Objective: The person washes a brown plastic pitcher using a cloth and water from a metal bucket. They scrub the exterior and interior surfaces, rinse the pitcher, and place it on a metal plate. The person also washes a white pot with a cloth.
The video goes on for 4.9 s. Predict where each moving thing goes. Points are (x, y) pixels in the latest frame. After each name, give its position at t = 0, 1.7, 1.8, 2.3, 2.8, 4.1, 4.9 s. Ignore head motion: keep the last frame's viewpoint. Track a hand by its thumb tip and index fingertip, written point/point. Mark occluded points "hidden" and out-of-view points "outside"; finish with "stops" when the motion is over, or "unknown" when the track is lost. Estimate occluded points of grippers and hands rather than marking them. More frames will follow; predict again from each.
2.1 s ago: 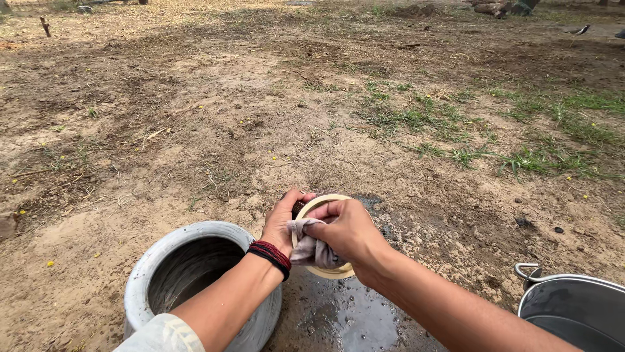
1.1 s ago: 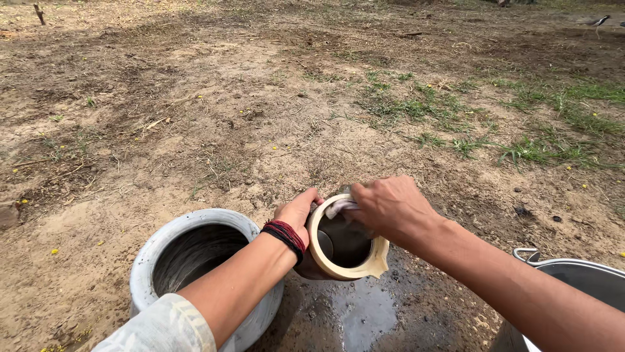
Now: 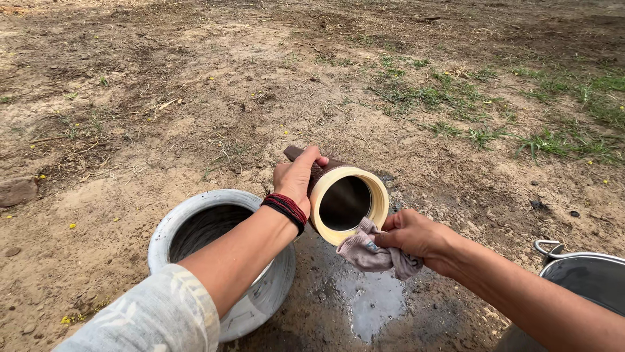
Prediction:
brown plastic pitcher with cream rim: (342, 198) (360, 200) (358, 196) (364, 194) (355, 202) (358, 215) (371, 185)
pinkish-grey cloth: (373, 252) (391, 251) (389, 246) (395, 234) (403, 255) (431, 172) (408, 197)
left hand: (319, 149)/(321, 159) (330, 152)/(329, 164) (330, 154)/(329, 167) (337, 160)/(336, 170) (330, 158)/(341, 164) (331, 165)/(339, 178) (315, 133)/(326, 147)
right hand: (372, 234)/(370, 243) (383, 224)/(387, 246) (385, 222)/(385, 245) (392, 205)/(399, 238) (390, 235)/(410, 247) (439, 141)/(424, 155) (409, 167)/(398, 163)

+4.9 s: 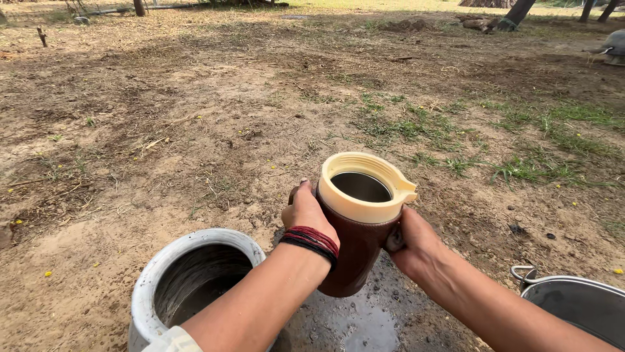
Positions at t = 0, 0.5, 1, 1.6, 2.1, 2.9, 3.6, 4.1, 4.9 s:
brown plastic pitcher with cream rim: (357, 227) (367, 242) (357, 223) (359, 217) (347, 202) (334, 210) (366, 239) (349, 215) (381, 190)
pinkish-grey cloth: (394, 238) (424, 236) (334, 182) (326, 179) (354, 133) (376, 193) (365, 136) (338, 264) (457, 242)
left hand: (302, 180)/(312, 192) (320, 204)/(327, 189) (305, 197)/(338, 201) (310, 185)/(334, 184) (316, 180)/(344, 176) (278, 189)/(288, 192) (299, 191)/(310, 202) (287, 192)/(317, 201) (301, 171)/(332, 177)
right hand: (393, 208)/(382, 204) (410, 196)/(394, 200) (334, 246)/(324, 204) (328, 224)/(317, 196) (351, 135)/(365, 120) (371, 198)/(377, 195) (353, 153)/(356, 121) (366, 312)/(339, 292) (443, 196)/(413, 209)

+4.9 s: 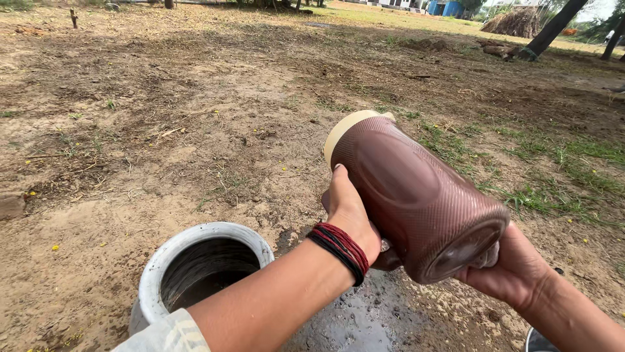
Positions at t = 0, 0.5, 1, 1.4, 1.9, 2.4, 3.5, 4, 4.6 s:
brown plastic pitcher with cream rim: (410, 196) (480, 232) (470, 232) (472, 231) (462, 228) (446, 227) (260, 128) (238, 133) (220, 135)
pinkish-grey cloth: (484, 257) hidden hidden hidden hidden hidden (333, 227) (329, 227) (282, 203)
left hand: (334, 167)/(361, 177) (422, 174)/(403, 201) (417, 177)/(401, 209) (441, 191)/(417, 205) (374, 260)/(410, 183) (409, 229)/(425, 170) (208, 81)/(201, 55) (188, 90)/(182, 67) (170, 97)/(162, 74)
right hand: (475, 209)/(439, 219) (482, 211)/(451, 218) (470, 190)/(442, 196) (466, 178)/(440, 182) (466, 175)/(440, 176) (431, 156)/(409, 156) (330, 188)/(334, 216) (321, 222)/(325, 225) (293, 192)/(293, 186)

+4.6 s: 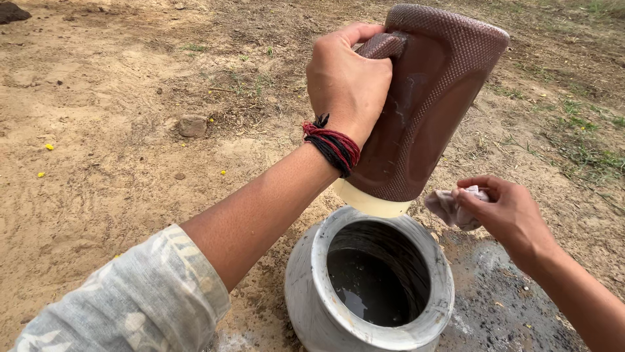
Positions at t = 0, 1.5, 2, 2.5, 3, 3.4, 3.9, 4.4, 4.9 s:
brown plastic pitcher with cream rim: (420, 110) (427, 118) (550, 185) outside outside outside outside outside outside
pinkish-grey cloth: (455, 206) (395, 228) stops
left hand: (381, 55)/(382, 25) (395, 66)/(394, 43) (545, 104)/(547, 85) outside outside outside outside outside/(619, 351) outside
right hand: (462, 194)/(458, 184) (416, 240)/(425, 203) (576, 234)/(551, 233) outside outside outside outside outside outside

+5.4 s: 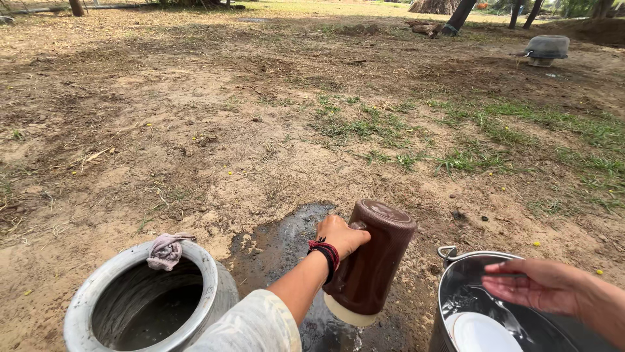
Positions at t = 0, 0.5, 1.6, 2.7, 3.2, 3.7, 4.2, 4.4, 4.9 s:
brown plastic pitcher with cream rim: (371, 262) (368, 260) (361, 262) (365, 262) (356, 249) (350, 244) (338, 230) (335, 237) (362, 258)
left hand: (364, 237)/(347, 237) (350, 238)/(343, 237) (328, 237)/(333, 229) (339, 225)/(341, 217) (335, 237)/(323, 233) (336, 232)/(328, 229) (325, 229)/(315, 225) (307, 231)/(301, 226) (327, 233)/(323, 231)
right hand: (508, 265)/(491, 274) (427, 188)/(412, 199) (373, 208)/(368, 213) (366, 195)/(367, 195) (499, 288)/(488, 296) (378, 242)/(380, 247) (347, 263)/(356, 205) (395, 246)/(392, 229) (514, 309)/(500, 310)

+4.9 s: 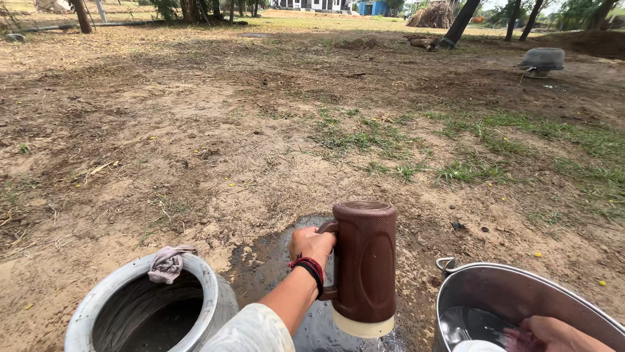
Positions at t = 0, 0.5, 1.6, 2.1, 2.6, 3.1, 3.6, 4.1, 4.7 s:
brown plastic pitcher with cream rim: (364, 268) (363, 268) (361, 266) (361, 273) (361, 277) (363, 283) (372, 284) (373, 292) (346, 299)
left hand: (329, 242)/(325, 240) (330, 237)/(328, 238) (322, 224)/(325, 225) (328, 224)/(336, 223) (329, 223)/(341, 227) (348, 236)/(353, 234) (356, 241)/(358, 237) (359, 249)/(371, 239) (334, 255)/(354, 251)
right hand: (519, 320)/(505, 320) (460, 214)/(439, 219) (508, 287)/(493, 295) (452, 204)/(431, 213) (500, 270)/(487, 278) (430, 206)/(411, 218) (514, 315)/(506, 325) (404, 212)/(386, 219) (503, 304)/(488, 308)

